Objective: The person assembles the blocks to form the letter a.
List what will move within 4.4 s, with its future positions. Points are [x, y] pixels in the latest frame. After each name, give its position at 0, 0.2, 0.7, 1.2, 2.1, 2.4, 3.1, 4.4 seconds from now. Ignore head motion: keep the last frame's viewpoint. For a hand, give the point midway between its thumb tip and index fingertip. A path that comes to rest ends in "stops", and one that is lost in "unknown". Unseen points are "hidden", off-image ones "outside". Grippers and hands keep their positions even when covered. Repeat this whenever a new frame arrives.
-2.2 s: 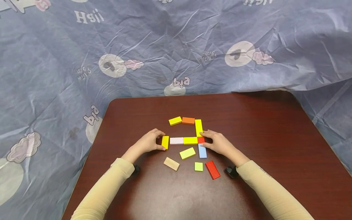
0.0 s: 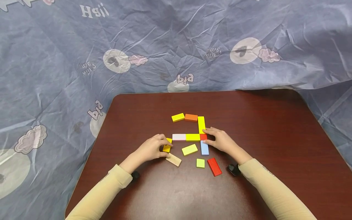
pale lime rectangular block: [190, 150] [190, 150] [190, 150] [190, 150] [190, 150] [190, 149] [189, 161] [187, 165]
left hand: [174, 152] [176, 159] [176, 161] [175, 160] [191, 150] [193, 152] [192, 163] [191, 167]

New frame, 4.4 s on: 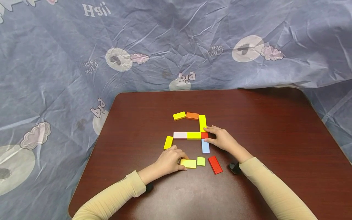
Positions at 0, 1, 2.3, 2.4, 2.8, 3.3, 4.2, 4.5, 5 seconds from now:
left hand: [191, 165] [192, 164] [206, 162] [207, 162] [206, 159] [205, 159] [219, 165] [210, 156] [179, 146]

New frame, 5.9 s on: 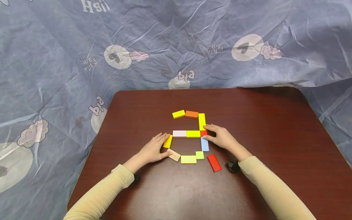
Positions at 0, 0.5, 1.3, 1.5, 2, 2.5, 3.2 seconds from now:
right hand: [208, 132] [217, 150] [216, 162] stops

